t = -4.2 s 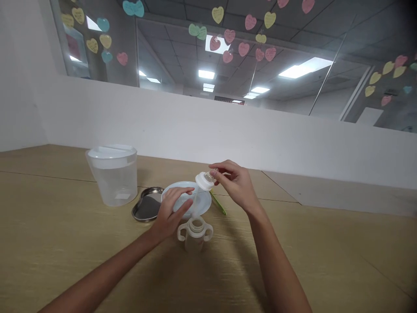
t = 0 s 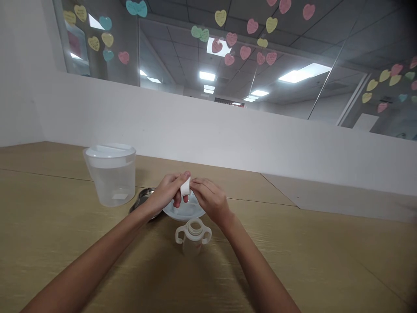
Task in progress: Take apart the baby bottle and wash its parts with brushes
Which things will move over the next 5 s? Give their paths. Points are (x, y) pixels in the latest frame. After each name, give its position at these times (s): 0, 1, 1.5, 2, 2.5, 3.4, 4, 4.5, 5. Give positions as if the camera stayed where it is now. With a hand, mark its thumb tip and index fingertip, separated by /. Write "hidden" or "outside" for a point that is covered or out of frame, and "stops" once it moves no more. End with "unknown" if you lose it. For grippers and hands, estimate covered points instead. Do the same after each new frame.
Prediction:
white bottle collar ring: (186, 187) (187, 181) (191, 182) (187, 182) (186, 182) (186, 178) (187, 197) (187, 200) (197, 193)
clear nipple with weighted straw: hidden (194, 183) (194, 183) (194, 183) (193, 184) (195, 182) hidden hidden (184, 207)
left hand: (192, 173)/(189, 189) (193, 191)/(190, 178) (194, 193)/(192, 178) (192, 191)/(189, 177) (192, 191)/(191, 177) (193, 188)/(190, 172) (194, 205)/(194, 193) (197, 204)/(197, 195) (175, 178)/(169, 154)
right hand: (195, 188)/(185, 189) (194, 182)/(190, 183) (193, 181)/(192, 185) (194, 185)/(195, 180) (193, 185)/(194, 185) (193, 183)/(192, 178) (194, 196)/(189, 194) (193, 194)/(192, 197) (195, 196)/(193, 187)

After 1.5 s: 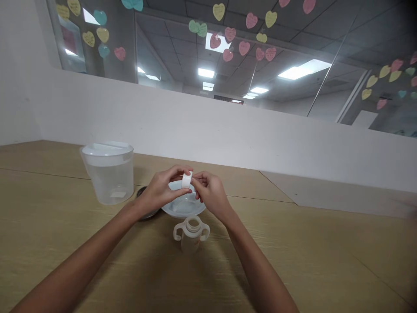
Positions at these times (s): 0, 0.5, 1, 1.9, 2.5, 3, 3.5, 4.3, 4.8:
white bottle collar ring: (187, 180) (183, 180) (183, 180) (182, 175) (184, 195) (185, 198) (195, 191) (196, 195) (193, 195)
clear nipple with weighted straw: (191, 181) (191, 180) (191, 181) (192, 179) hidden hidden (182, 204) stops
left hand: (191, 191)/(190, 176) (189, 189)/(186, 174) (189, 189)/(189, 175) (190, 185)/(188, 170) (192, 203)/(192, 191) (195, 202)/(195, 193) (172, 176)/(166, 152) unknown
right hand: (190, 179)/(190, 183) (191, 182)/(193, 178) (190, 183)/(191, 183) (190, 181)/(190, 175) (192, 194)/(187, 191) (191, 192)/(190, 195) (193, 194)/(191, 185) (195, 196)/(198, 192) (196, 197)/(199, 196)

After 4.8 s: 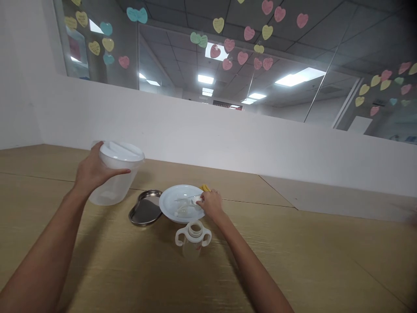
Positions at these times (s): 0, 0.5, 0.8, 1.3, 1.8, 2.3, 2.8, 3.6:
clear plastic pitcher with white lid: (116, 173) (134, 145) (153, 155) (163, 162) (165, 162) (176, 169) (186, 176) hidden
left hand: (131, 166)/(104, 143) (147, 166)/(131, 130) (164, 176)/(163, 146) (173, 183)/(183, 164) (174, 183)/(183, 161) (180, 187)/(190, 162) (184, 193)/(200, 169) unknown
right hand: (198, 202)/(201, 201) (199, 194)/(201, 195) (217, 174)/(213, 178) (247, 161)/(241, 180) (222, 213)/(223, 211) (216, 218)/(219, 214) stops

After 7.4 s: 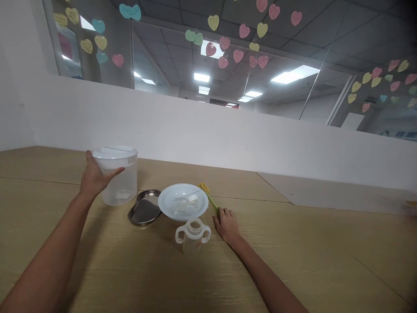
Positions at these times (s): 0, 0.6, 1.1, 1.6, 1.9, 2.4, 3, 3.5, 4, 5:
clear nipple with weighted straw: (185, 207) (185, 207) (185, 207) (185, 207) hidden hidden hidden hidden (187, 194) (179, 166)
yellow sponge brush with green handle: (210, 198) (210, 198) (210, 198) (210, 198) (210, 198) (210, 198) (210, 198) (209, 194) (219, 193) (193, 166)
left hand: (126, 168)/(91, 152) (123, 169)/(84, 149) (126, 162)/(84, 126) (186, 193)/(187, 191) (185, 196)/(187, 199) unknown
right hand: (216, 216)/(218, 211) (216, 216)/(218, 211) (216, 216)/(218, 212) (218, 213)/(221, 206) (209, 188)/(208, 187) (198, 189)/(197, 188) (213, 190)/(213, 189) (208, 202)/(211, 202) (224, 205)/(223, 204) (204, 181)/(202, 184)

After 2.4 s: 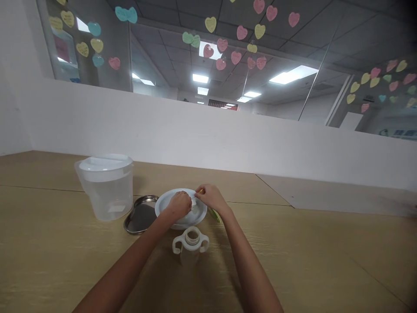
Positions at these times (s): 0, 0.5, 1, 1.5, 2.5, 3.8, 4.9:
clear nipple with weighted straw: hidden hidden hidden (186, 201) (177, 172) (167, 173) (181, 175)
yellow sponge brush with green handle: (214, 211) (214, 211) (208, 202) (218, 201) (189, 179) (188, 193) (186, 197)
right hand: (197, 196)/(196, 194) (212, 197)/(212, 196) (207, 208)/(210, 208) (224, 211)/(223, 211) (203, 189)/(200, 192) (201, 195)/(203, 204) (195, 196)/(196, 203)

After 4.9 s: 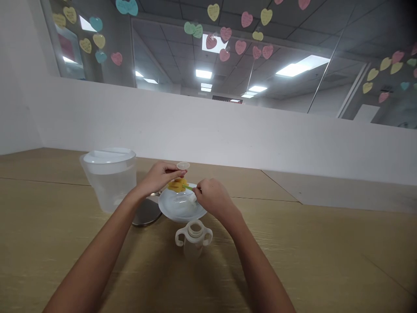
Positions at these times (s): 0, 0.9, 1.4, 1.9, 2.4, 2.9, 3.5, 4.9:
clear nipple with weighted straw: hidden (145, 169) (145, 198) (147, 199) (146, 203) (145, 210) stops
yellow sponge brush with green handle: (187, 187) (195, 186) (197, 183) (196, 185) (203, 179) (202, 180) (208, 183) (188, 178)
clear dome bottle cap: (186, 208) (186, 208) (186, 208) (186, 208) (186, 208) (186, 205) (174, 173) (169, 176)
left hand: (186, 173)/(186, 176) (161, 169)/(158, 173) (159, 196)/(154, 198) (158, 200)/(155, 198) (174, 187)/(172, 188) (186, 204)/(189, 195) (178, 176)/(178, 164) (175, 174)/(182, 168)
right hand: (197, 189)/(199, 195) (206, 187)/(207, 195) (209, 184)/(211, 196) (207, 186)/(208, 196) (214, 181)/(216, 193) (213, 182)/(213, 190) (220, 184)/(218, 191) (202, 182)/(200, 188)

